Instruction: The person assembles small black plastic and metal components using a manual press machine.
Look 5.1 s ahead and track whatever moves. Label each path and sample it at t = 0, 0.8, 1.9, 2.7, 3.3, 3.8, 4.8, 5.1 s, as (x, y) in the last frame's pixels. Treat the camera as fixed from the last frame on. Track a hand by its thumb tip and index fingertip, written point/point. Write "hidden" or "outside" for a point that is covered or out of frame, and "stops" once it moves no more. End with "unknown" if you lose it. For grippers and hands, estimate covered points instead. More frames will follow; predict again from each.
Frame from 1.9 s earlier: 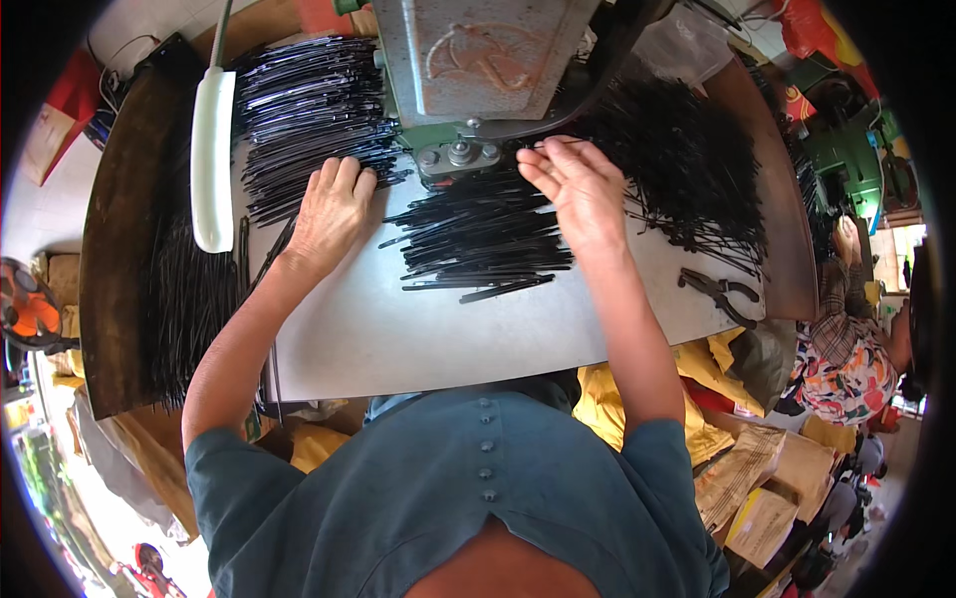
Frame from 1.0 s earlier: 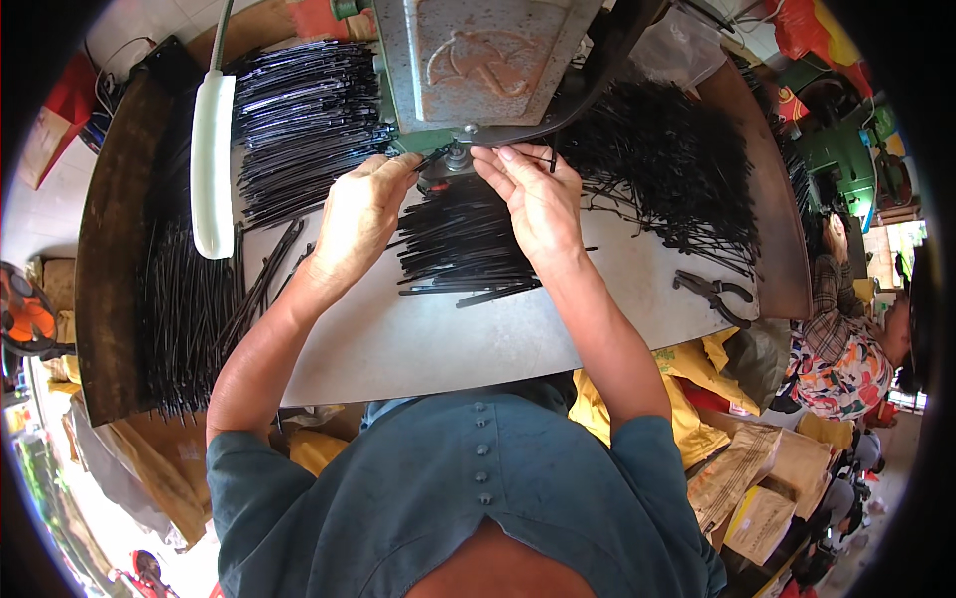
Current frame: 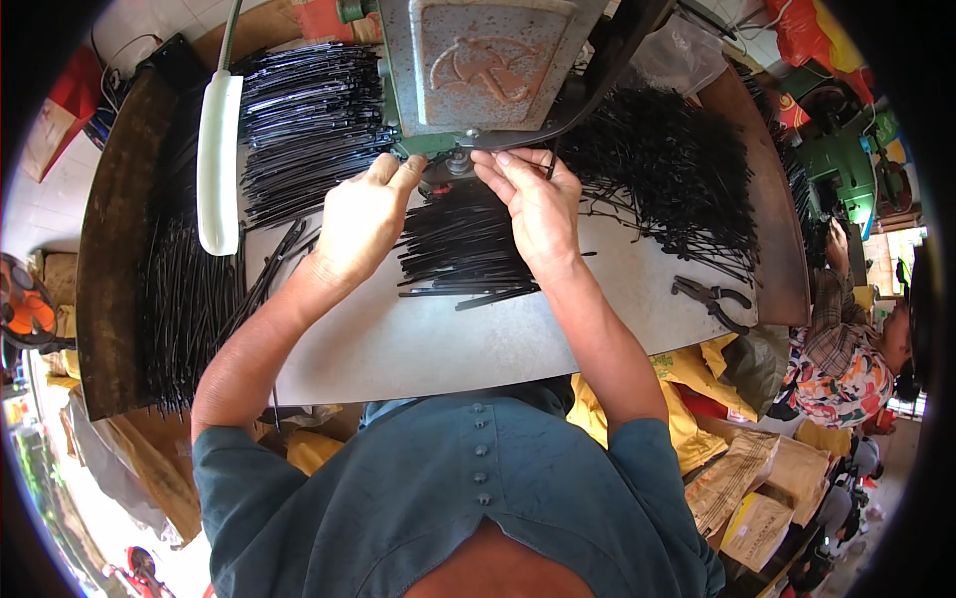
black folding umbrella rib: (426, 164) (462, 186) (461, 167) (400, 235) (399, 255) (398, 251) (407, 251) (420, 245)
long thin black rod: hidden hidden hidden hidden (541, 252) (542, 247) (500, 268) (477, 263)
left hand: (408, 182)/(415, 160) (427, 210)/(421, 168) (410, 150)/(427, 163) (408, 167)/(407, 169) (432, 205)/(434, 196) (431, 205)/(433, 188) (436, 198)/(430, 209) (443, 188)/(437, 197)
right hand: (507, 154)/(507, 150) (499, 164)/(482, 171) (526, 148)/(509, 153) (659, 240)/(651, 230) (484, 179)/(485, 172) (477, 163)/(470, 172) (471, 171)/(469, 185) (466, 158)/(462, 176)

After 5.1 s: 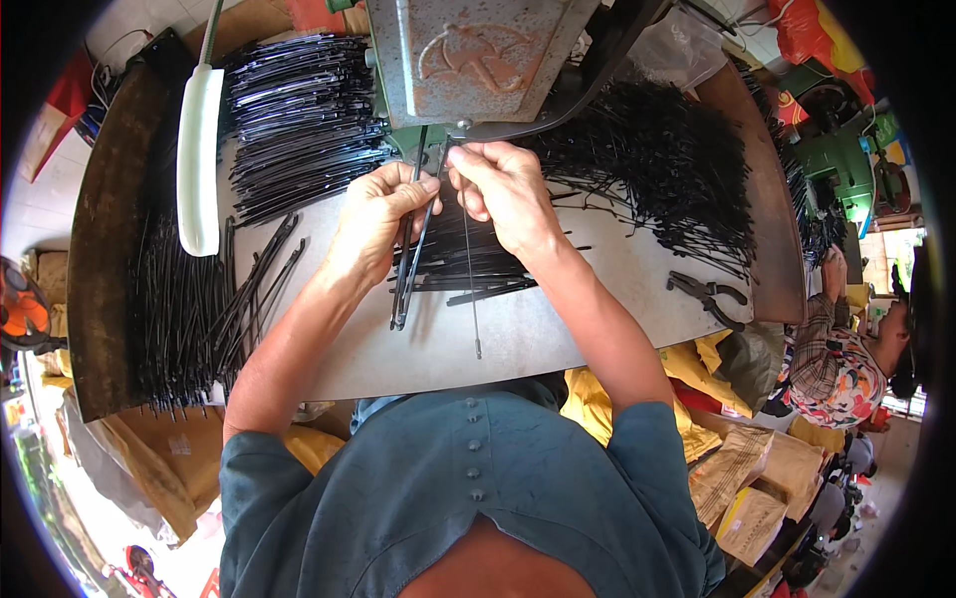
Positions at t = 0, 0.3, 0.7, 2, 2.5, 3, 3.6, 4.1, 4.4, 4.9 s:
black folding umbrella rib: (411, 239) (408, 237) (417, 240) (412, 239) (417, 248) (416, 248) (414, 243) (329, 263) hidden hidden
long thin black rod: (469, 257) (464, 254) (466, 257) (462, 254) (465, 264) (464, 264) (453, 260) (338, 268) hidden hidden
left hand: (434, 180)/(428, 189) (435, 178)/(429, 188) (442, 177)/(435, 178) (436, 168)/(418, 165) (442, 174)/(422, 172) (448, 178)/(423, 175) (447, 162)/(427, 162) (378, 182)/(362, 179) (262, 215)/(258, 193) (422, 230)/(425, 215)
right hand: (458, 150)/(453, 168) (455, 149)/(453, 167) (458, 150)/(456, 169) (454, 149)/(452, 168) (457, 159)/(455, 177) (458, 161)/(451, 174) (456, 154)/(454, 173) (592, 158)/(586, 162) (593, 180)/(590, 177) (603, 169)/(592, 158)

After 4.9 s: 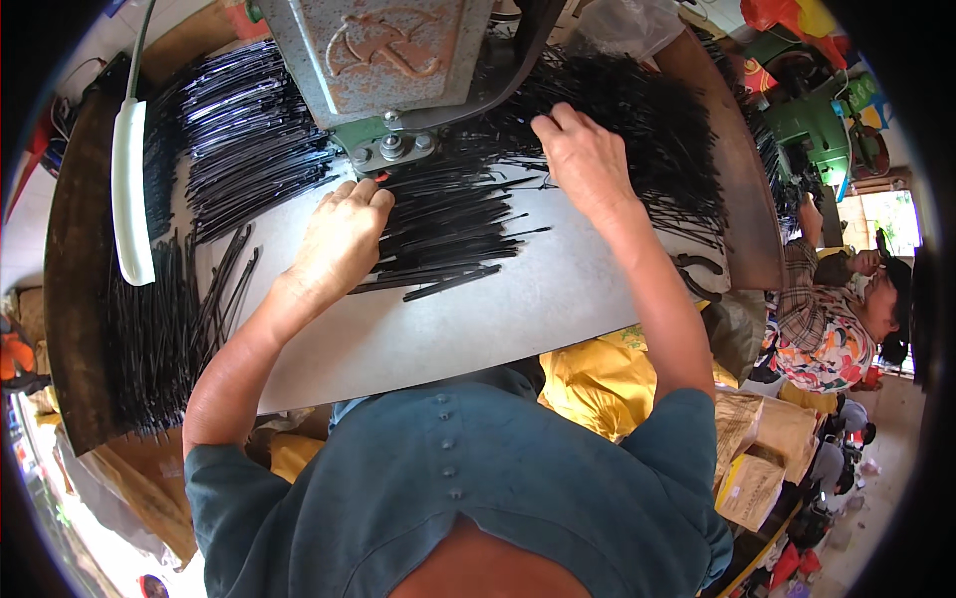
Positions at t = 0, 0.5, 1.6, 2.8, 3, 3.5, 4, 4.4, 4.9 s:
short black channel strut: hidden hidden (361, 155) (367, 158) (369, 156) (412, 172) (504, 183) (449, 158) (442, 196)
thin black hooked wire: hidden hidden (429, 155) (460, 133) (460, 134) (476, 157) (538, 170) hidden hidden
black folding umbrella rib: hidden hidden hidden hidden hidden hidden hidden (317, 148) (360, 156)
left hand: (375, 227)/(376, 212) (364, 220)/(375, 199) (324, 189)/(349, 154) (341, 192)/(359, 159) (337, 194)/(359, 158) (397, 168)/(401, 177) (288, 200)/(295, 189) (304, 180)/(329, 149) (350, 174)/(356, 149)
right hand: (559, 147)/(546, 136) (534, 135)/(523, 128) (416, 166)/(412, 158) (442, 127)/(437, 127) (442, 126)/(439, 130) (451, 158)/(449, 159) (481, 181)/(493, 185) (444, 165)/(465, 169) (415, 150)/(425, 173)

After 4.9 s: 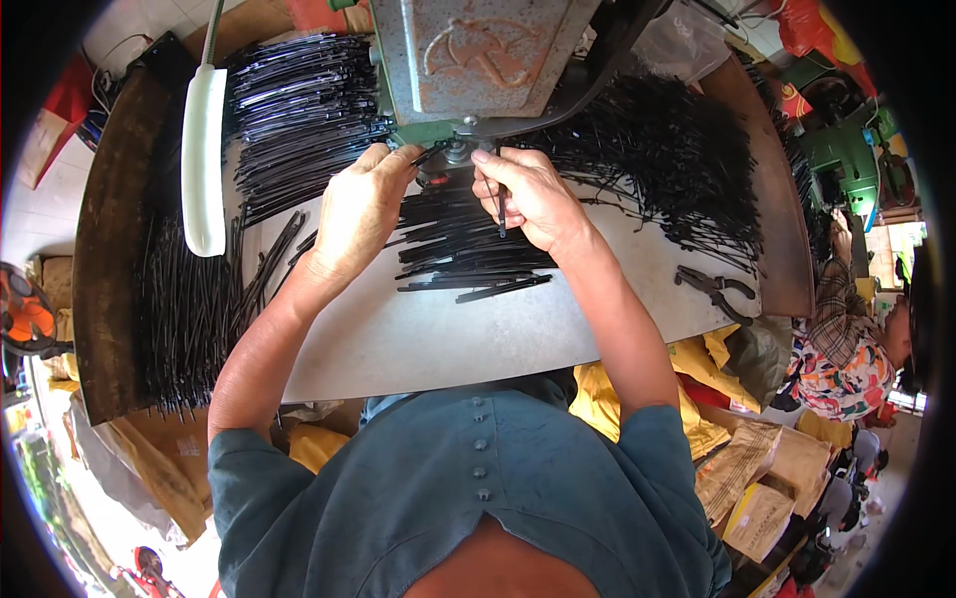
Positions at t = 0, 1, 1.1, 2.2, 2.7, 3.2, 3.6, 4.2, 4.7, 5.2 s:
short black channel strut: (500, 202) (496, 198) (494, 198) (494, 198) (440, 195) hidden hidden hidden hidden hidden
black folding umbrella rib: (421, 155) (424, 153) (424, 153) (427, 153) (408, 262) (464, 156) (454, 141) (459, 141) (460, 210) (398, 241)
left hand: (410, 171)/(418, 148) (412, 169)/(414, 149) (412, 169)/(414, 149) (413, 168)/(415, 150) (426, 215)/(425, 238) (451, 210)/(437, 170) (410, 130)/(424, 153) (407, 136)/(423, 153) (422, 154)/(423, 154) (441, 183)/(436, 182)
right hand: (477, 154)/(485, 177) (475, 149)/(474, 174) (475, 149)/(474, 175) (471, 151)/(476, 172) (445, 162)/(443, 182) (523, 137)/(506, 139) (529, 123)/(508, 126) (525, 129)/(504, 132) (677, 188)/(677, 176) (533, 184)/(538, 170)

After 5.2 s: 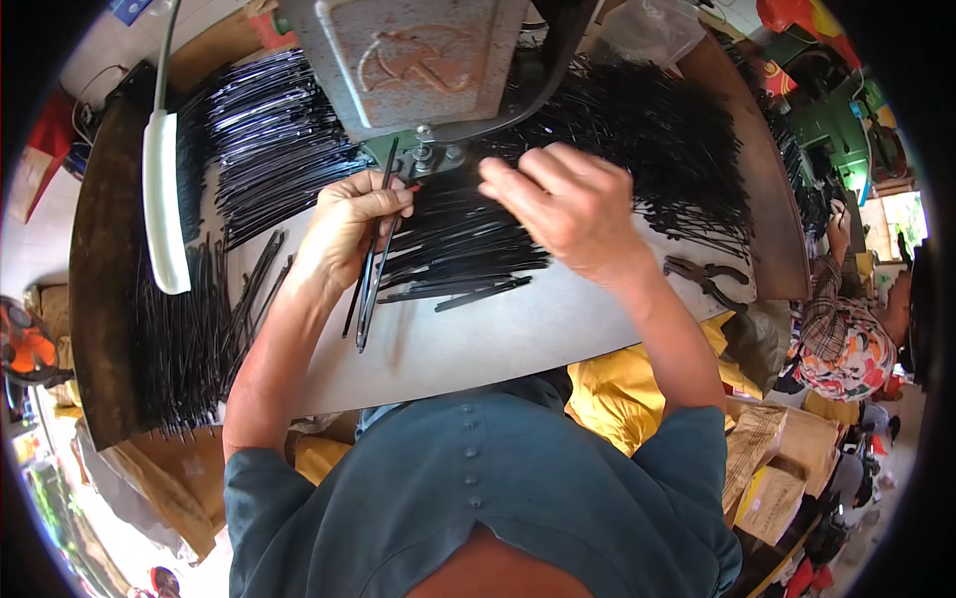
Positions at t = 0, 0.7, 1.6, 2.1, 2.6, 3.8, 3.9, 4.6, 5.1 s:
black folding umbrella rib: (373, 254) (371, 260) (374, 256) (367, 257) (395, 248) (387, 249) (381, 250) hidden hidden
long thin black rod: hidden (519, 240) (507, 241) (495, 263) (456, 262) (419, 264) (412, 266) hidden hidden
left hand: (412, 192)/(407, 191) (407, 194)/(402, 195) (408, 191)/(406, 191) (406, 192)/(400, 203) (419, 177)/(417, 190) (420, 174)/(399, 176) (415, 176)/(391, 176) (382, 244)/(377, 238) (409, 218)/(407, 209)
right hand: (504, 186)/(507, 172) (446, 153)/(442, 167) (438, 148)/(436, 168) (440, 161)/(439, 180) (431, 154)/(426, 167) (491, 145)/(485, 156) (537, 137)/(531, 143) (576, 172)/(568, 167) (582, 158)/(584, 153)

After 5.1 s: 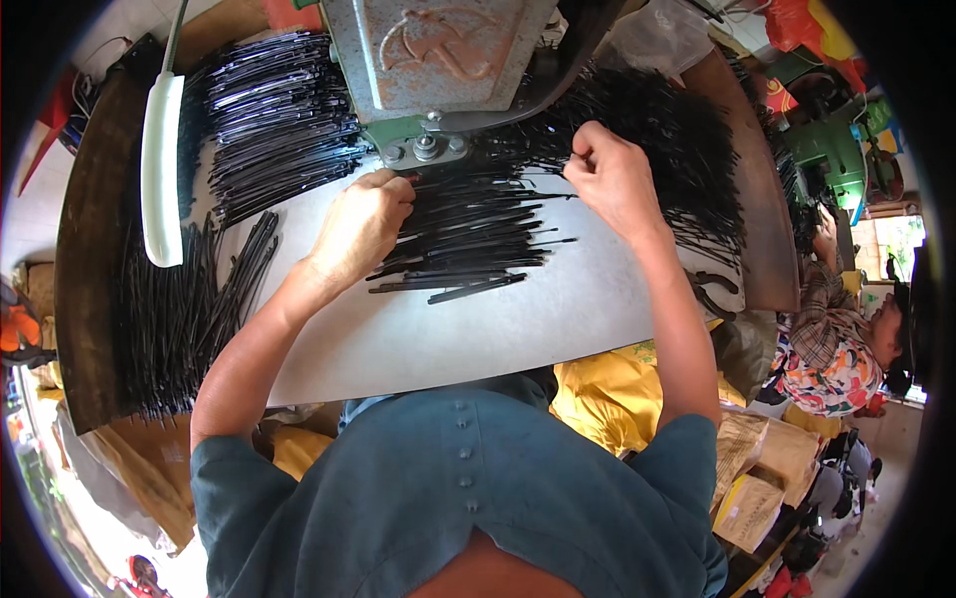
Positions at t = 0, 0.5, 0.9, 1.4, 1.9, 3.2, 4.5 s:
short black channel strut: hidden (402, 177) (395, 157) (403, 151) (406, 149) (443, 189) (468, 206)
thin black hooked wire: hidden (575, 143) (563, 137) (494, 135) (494, 134) (538, 171) (458, 176)
left hand: (405, 206)/(405, 198) (396, 212)/(392, 207) (376, 174)/(383, 157) (390, 169)/(395, 155) (393, 171)/(398, 153) (441, 178)/(448, 185) (376, 164)/(382, 143)
right hand: (582, 158)/(583, 153) (574, 140)/(577, 142) (563, 131)/(560, 135) (486, 130)/(476, 130) (484, 128)/(475, 128) (508, 174)/(504, 168) (451, 149)/(459, 175)

